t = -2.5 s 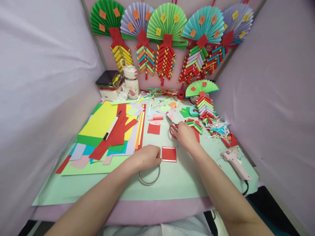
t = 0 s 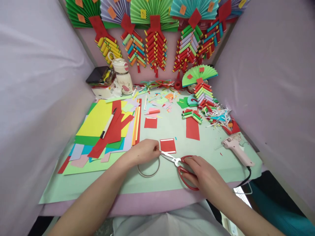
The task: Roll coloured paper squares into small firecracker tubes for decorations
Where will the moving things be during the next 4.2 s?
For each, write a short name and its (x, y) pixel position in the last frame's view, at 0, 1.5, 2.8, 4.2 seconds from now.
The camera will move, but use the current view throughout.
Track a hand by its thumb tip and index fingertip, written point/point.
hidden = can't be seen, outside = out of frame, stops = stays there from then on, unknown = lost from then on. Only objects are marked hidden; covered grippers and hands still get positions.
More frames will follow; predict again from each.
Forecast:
red-handled scissors: (179, 164) (179, 163) (168, 126) (169, 128)
thin double-sided tape roll: (149, 165) (149, 161) (149, 146) (150, 149)
left hand: (159, 152)/(155, 155) (160, 149)/(157, 153) (156, 131)/(154, 134) (157, 135)/(156, 136)
right hand: (185, 170)/(181, 163) (185, 169)/(182, 163) (172, 129)/(171, 125) (173, 148)/(167, 147)

